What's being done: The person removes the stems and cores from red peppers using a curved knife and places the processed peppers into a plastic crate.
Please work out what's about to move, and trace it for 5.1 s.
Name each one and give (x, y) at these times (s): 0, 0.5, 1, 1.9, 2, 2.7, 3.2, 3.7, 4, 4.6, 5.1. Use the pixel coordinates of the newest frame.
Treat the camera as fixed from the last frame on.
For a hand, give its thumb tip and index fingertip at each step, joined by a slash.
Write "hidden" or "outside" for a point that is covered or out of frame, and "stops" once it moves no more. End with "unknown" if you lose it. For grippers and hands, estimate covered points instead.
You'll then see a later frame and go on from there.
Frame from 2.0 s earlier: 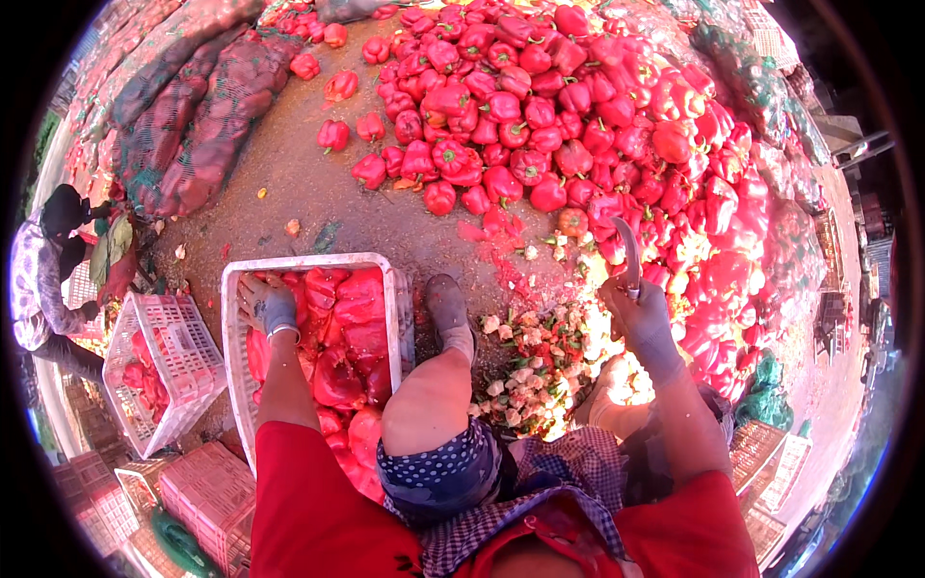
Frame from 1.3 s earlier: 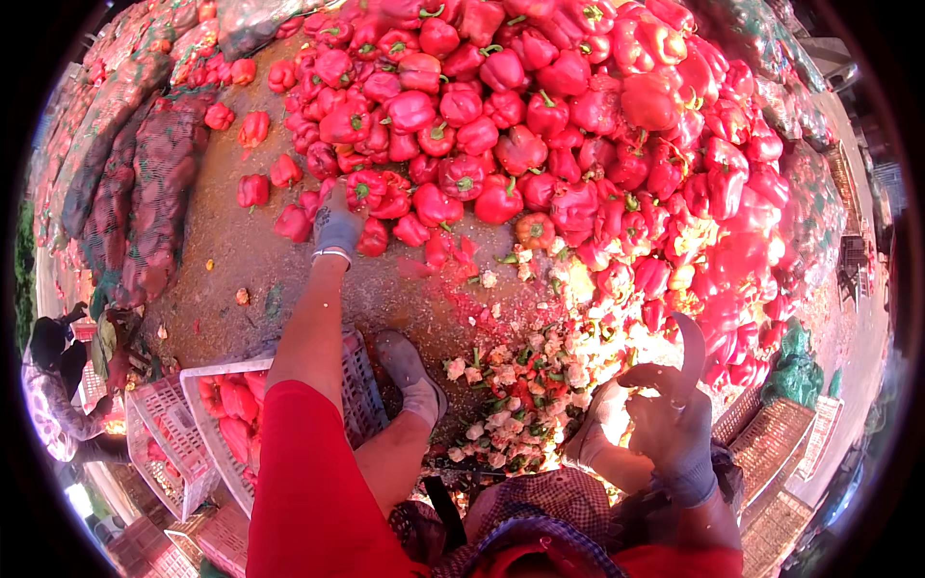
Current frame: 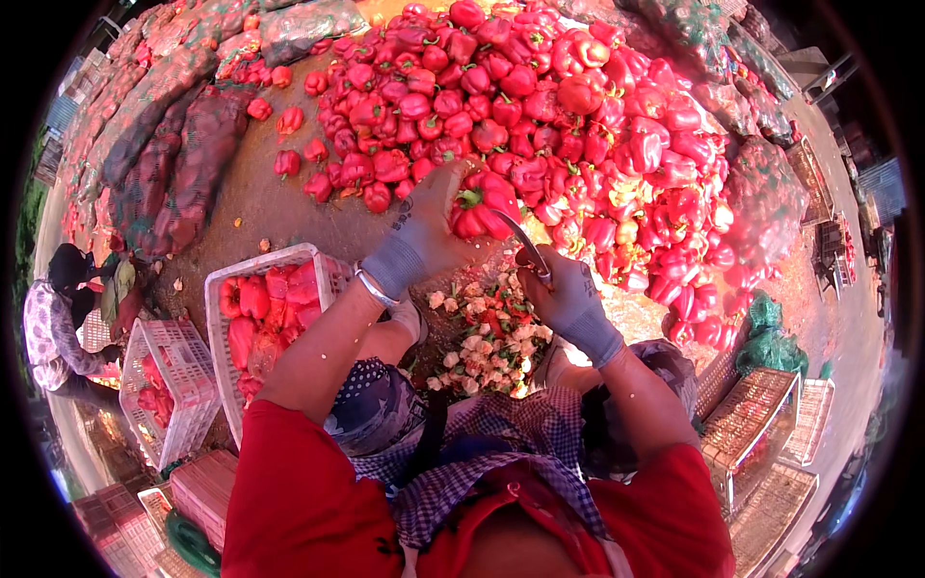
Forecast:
curved knife: (526, 243) (538, 242) (539, 255) (586, 227) (572, 218) (532, 238) (536, 231) (556, 227) (583, 214) (628, 199) (402, 134)
red pepper with green stem: (483, 205) (496, 208) (510, 214) (503, 207) (511, 232) (519, 269) (525, 258) (525, 257) (522, 248) (503, 207) (378, 210)
left hand: (488, 239)/(474, 162) (505, 242)/(488, 173) (506, 249)/(497, 180) (491, 240)/(485, 182) (507, 266)/(501, 204) (511, 291)/(521, 236) (530, 272)/(527, 226) (523, 274)/(525, 224) (520, 263)/(520, 216) (460, 182)/(470, 181) (427, 140)/(442, 145)
right hand: (525, 273)/(525, 259) (545, 263)/(546, 249) (550, 276)/(552, 261) (566, 252)/(570, 232) (542, 258)/(549, 215) (535, 286)/(531, 243) (531, 281)/(539, 237) (540, 279)/(544, 241) (554, 270)/(554, 242) (551, 228)/(565, 204) (368, 222)/(383, 157)

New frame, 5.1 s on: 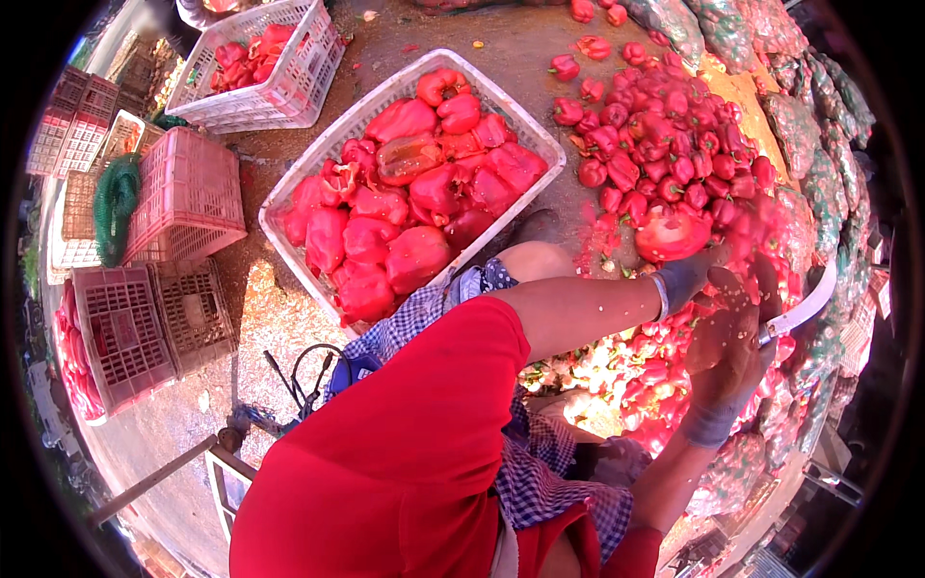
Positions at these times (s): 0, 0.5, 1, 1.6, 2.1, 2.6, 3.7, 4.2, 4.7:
curved knife: (804, 309) (768, 335) (721, 334) (716, 336) (715, 326) (706, 324) (697, 317) (698, 326) (705, 326)
red pepper with green stem: (675, 234) (714, 310) (691, 332) (679, 339) (690, 341) (672, 328) (660, 311) (667, 328) (665, 349)
left hand: (727, 243)/(720, 249) (730, 270)/(739, 275) (715, 315)/(715, 321) (701, 314)/(692, 319) (709, 363)/(725, 316) (652, 354)/(699, 289) (649, 313)/(675, 275) (667, 333)/(685, 300) (703, 349)/(702, 339)
right hand: (758, 304)/(762, 266) (728, 332)/(728, 322) (682, 338)/(686, 329) (682, 347)/(697, 324) (674, 344)/(700, 314) (662, 344)/(699, 314) (651, 345)/(669, 334) (653, 347)/(687, 321) (666, 345)/(680, 330)

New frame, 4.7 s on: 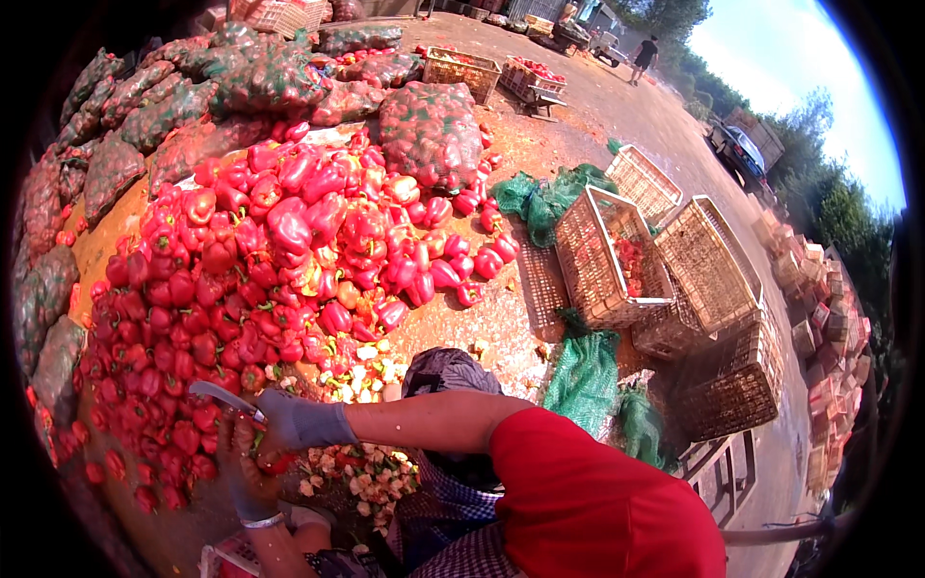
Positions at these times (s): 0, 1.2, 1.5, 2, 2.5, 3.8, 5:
curved knife: (228, 399) (222, 372) (217, 379) (244, 353) (223, 444) (159, 560) (214, 388)
red pepper with green stem: (269, 448) (257, 451) (257, 455) (235, 454) (225, 455) outside outside
left hand: (239, 422)/(238, 403) (204, 419)/(210, 407) (207, 415)/(212, 406) (193, 429)/(202, 417) (168, 457)/(191, 416) outside outside
right hand: (264, 454)/(250, 415) (246, 448)/(234, 426) (243, 452)/(233, 433) (270, 438)/(256, 405) (251, 481)/(220, 442) outside/(187, 570) (241, 431)/(239, 410)

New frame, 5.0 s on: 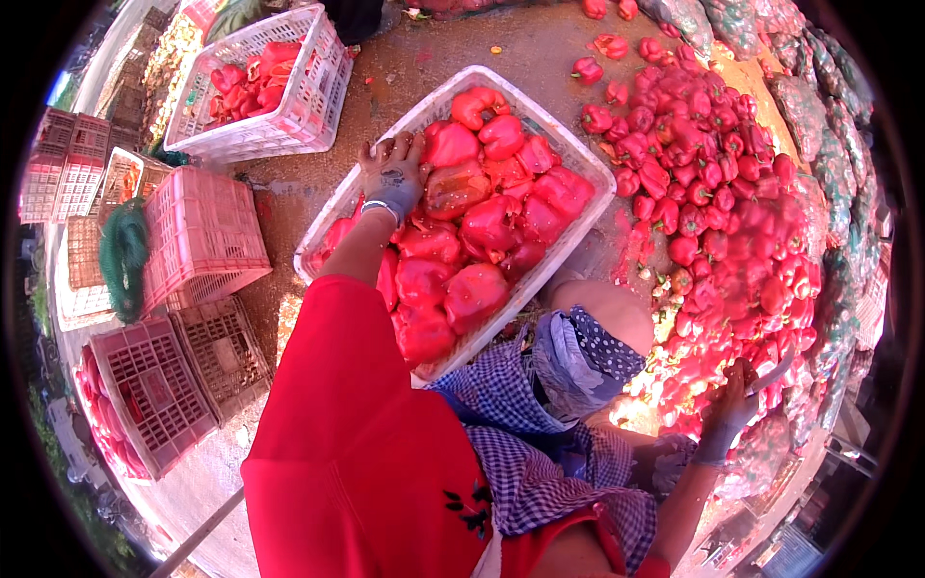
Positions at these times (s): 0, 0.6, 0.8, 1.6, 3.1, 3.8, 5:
curved knife: (775, 371) (766, 387) (782, 420) (773, 435) (769, 423) (741, 361) (744, 358)
torn soft red pepper: hidden hidden hidden hidden (698, 293) (697, 373) (714, 374)
left hand: (426, 167)/(418, 135) (418, 186)/(405, 150) (414, 188)/(403, 153) (630, 174)/(633, 155) (700, 279)/(704, 273) (724, 344)/(730, 342) (737, 358)/(741, 351)
right hand: (741, 366)/(743, 360) (737, 378)/(736, 373) (757, 402)/(754, 398) (762, 417)/(761, 411) (750, 408)/(747, 404) (714, 376)/(716, 364) (727, 373)/(750, 355)

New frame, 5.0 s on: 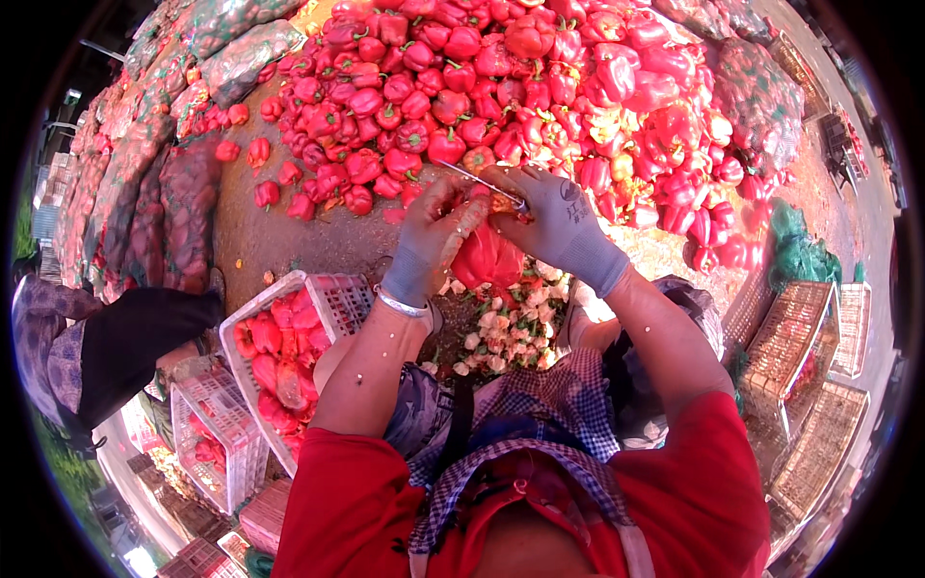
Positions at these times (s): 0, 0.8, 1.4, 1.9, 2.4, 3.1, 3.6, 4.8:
curved knife: (488, 185) (552, 133) (537, 139) (535, 159) (540, 140) (544, 133) (528, 135) (656, 138)
torn soft red pepper: (487, 249) (482, 232) (480, 225) (453, 219) (376, 195) (253, 352) (274, 342) hidden
left hand: (481, 201)/(487, 181) (470, 206)/(464, 181) (490, 221)/(483, 181) (430, 176)/(421, 145) (318, 173)/(320, 144) (224, 338)/(219, 335) (263, 342)/(256, 342) (327, 210)/(315, 200)
right hand: (501, 220)/(490, 171) (535, 187)/(539, 163) (534, 180)/(543, 177) (519, 217)/(515, 190) (513, 192)/(515, 182) (517, 187)/(515, 176) (507, 187)/(504, 180) (612, 182)/(607, 176)

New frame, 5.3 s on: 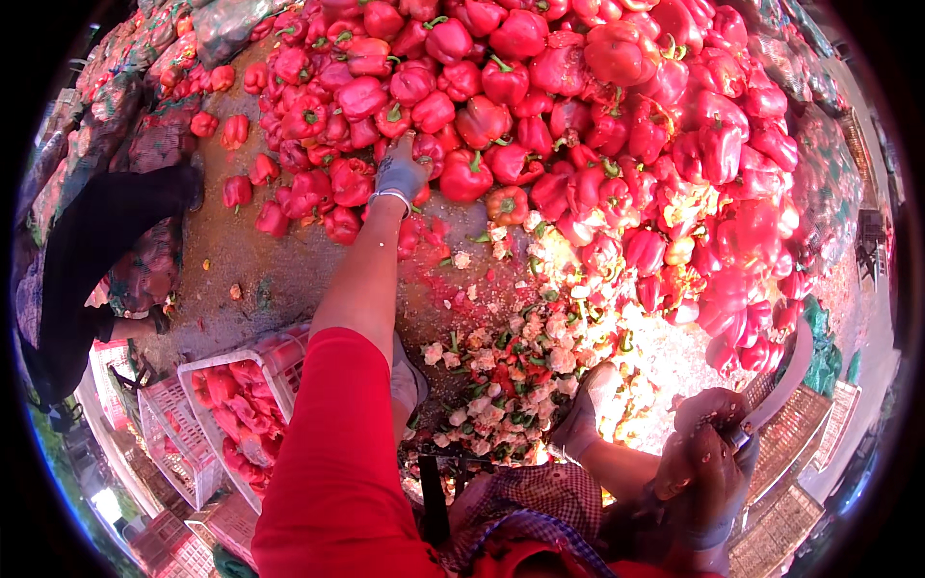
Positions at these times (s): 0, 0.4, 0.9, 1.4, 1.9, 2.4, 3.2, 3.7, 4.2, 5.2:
curved knife: (785, 379) (769, 357) (744, 389) (659, 372) (658, 423) (566, 413) (544, 391) (551, 402) (524, 401) (566, 434)
dark red pepper: (426, 153) (433, 164) (447, 241) (545, 404) (537, 519) outside (400, 528) (412, 565) outside outside
left hand: (428, 161)/(410, 132) (433, 180)/(427, 139) (459, 235)/(442, 203) (465, 259)/(536, 252) (578, 511)/(558, 409) (493, 460)/(413, 390) (493, 428)/(381, 345) (503, 446)/(402, 381) (462, 429)/(374, 388) (534, 446)/(518, 404)
right hand: (702, 425)/(699, 408) (673, 418)/(673, 405) (644, 438)/(647, 421) (592, 435)/(654, 361) (559, 478)/(597, 403) (531, 463)/(542, 432) (531, 435)/(533, 424) (537, 437)/(539, 423) (520, 441)/(530, 423) (542, 489)/(564, 425)

